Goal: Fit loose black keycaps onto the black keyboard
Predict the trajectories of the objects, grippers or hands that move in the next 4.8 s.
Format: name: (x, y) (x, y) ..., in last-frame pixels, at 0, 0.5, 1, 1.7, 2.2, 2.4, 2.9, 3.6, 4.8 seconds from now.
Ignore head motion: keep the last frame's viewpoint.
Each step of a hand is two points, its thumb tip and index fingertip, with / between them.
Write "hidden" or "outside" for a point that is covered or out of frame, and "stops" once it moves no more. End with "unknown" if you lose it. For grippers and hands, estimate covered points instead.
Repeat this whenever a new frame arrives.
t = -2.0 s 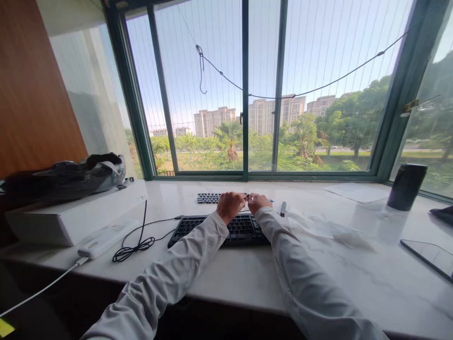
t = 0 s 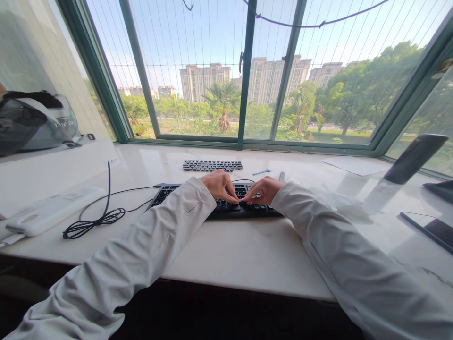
right hand: (247, 202)/(242, 200) (245, 205)/(245, 204) (246, 203)/(247, 207) (246, 203)/(247, 205) (251, 205)/(247, 207) (251, 198)/(242, 199) (248, 201)/(242, 199) (264, 182)/(259, 181) (233, 183)/(235, 181)

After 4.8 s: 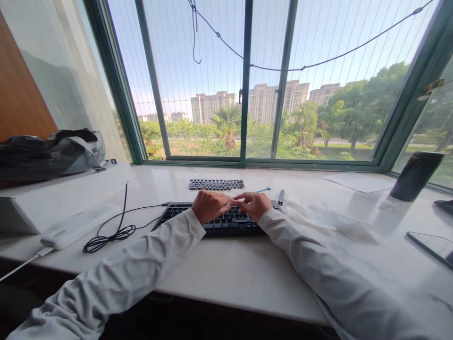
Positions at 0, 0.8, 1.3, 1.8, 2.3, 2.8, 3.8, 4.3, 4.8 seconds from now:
black keycap: (233, 200) (230, 218) (230, 220) (229, 219) (229, 221) hidden hidden hidden hidden
left hand: (232, 203)/(232, 202) (230, 218)/(230, 214) (230, 222)/(230, 219) unknown
right hand: (232, 202)/(235, 200) (235, 208)/(235, 208) (234, 211)/(234, 212) (234, 219)/(231, 220) (234, 223)/(234, 225) (234, 213)/(230, 213) (245, 206)/(246, 209) (241, 198)/(241, 197) (229, 199)/(227, 203)

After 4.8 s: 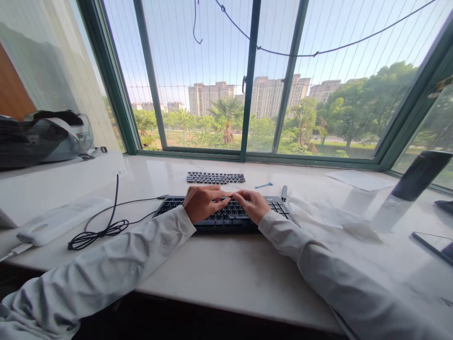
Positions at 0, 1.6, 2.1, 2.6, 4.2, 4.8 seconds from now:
black keycap: (232, 195) (226, 216) (226, 218) (226, 216) hidden hidden
left hand: (230, 198)/(233, 194) (223, 218)/(228, 217) unknown
right hand: (232, 194)/(230, 198) (228, 216)/(228, 214) (230, 219)/(230, 221) (230, 214)/(227, 213) unknown

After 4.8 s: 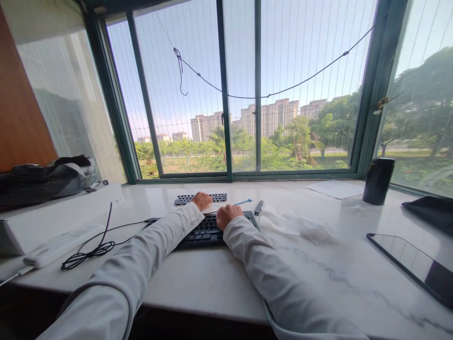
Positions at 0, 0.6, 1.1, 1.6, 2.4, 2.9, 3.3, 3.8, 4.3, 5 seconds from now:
black keycap: hidden hidden (208, 211) (202, 212) (198, 214) (190, 232) (192, 233) (192, 233) (192, 234) hidden
left hand: (211, 205)/(211, 199) (211, 202)/(208, 202) (204, 217)/(206, 215) (198, 219)/(202, 208) (195, 219)/(197, 212) (189, 234)/(192, 228) (191, 234)/(192, 230) (192, 234)/(192, 232) (193, 233)/(191, 234) (190, 235)/(187, 242)
right hand: (219, 216)/(221, 216) (218, 216)/(220, 216) (211, 211)/(212, 208) (200, 209)/(203, 210) (197, 211)/(202, 211) (203, 222)/(203, 222) (200, 226)/(200, 226) (198, 229)/(198, 229) (194, 234)/(198, 237) (193, 237)/(200, 240)

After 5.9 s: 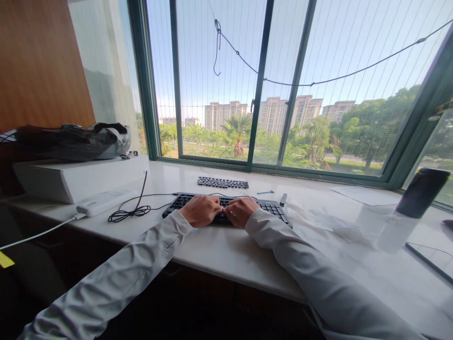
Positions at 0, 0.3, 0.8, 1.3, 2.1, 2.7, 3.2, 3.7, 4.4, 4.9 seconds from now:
black keycap: hidden hidden hidden hidden (236, 189) (234, 189) (234, 187) (232, 193) (217, 210) (218, 210)
left hand: (223, 209)/(219, 213) (219, 199)/(215, 206) (218, 188)/(216, 190) (228, 188)/(228, 188) (235, 191)/(236, 190) (233, 190)/(234, 188) (234, 189)/(234, 186) (232, 195)/(233, 191) (215, 209)/(219, 206) (216, 211)/(219, 207)
right hand: (226, 210)/(230, 214) (225, 211)/(222, 211) (243, 197)/(242, 199) (244, 201)/(246, 203) (236, 191)/(238, 190) (234, 188)/(232, 192) (235, 189)/(233, 192) (233, 193)/(229, 196) (224, 206)/(224, 208) (223, 210)/(220, 208)

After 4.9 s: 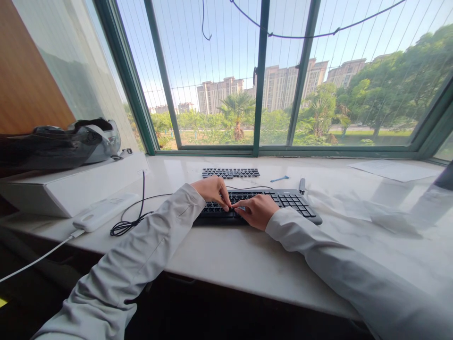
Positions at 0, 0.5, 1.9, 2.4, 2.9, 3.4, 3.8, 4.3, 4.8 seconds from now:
black keycap: hidden hidden hidden hidden (242, 175) (239, 184) (236, 184) (227, 203) (225, 208)
left hand: (229, 210)/(232, 204) (229, 208)/(232, 205) (219, 182)/(218, 181) (234, 179)/(233, 179) (241, 176)/(239, 178) (236, 191)/(238, 188) (237, 189)/(235, 181) (227, 206)/(228, 202) (226, 209)/(225, 206)
right hand: (237, 208)/(233, 205) (236, 212)/(232, 210) (236, 206)/(240, 211) (244, 199)/(250, 205) (248, 190)/(249, 191) (240, 188)/(240, 183) (240, 187)/(238, 185) (237, 201)/(234, 190) (234, 208)/(229, 200)

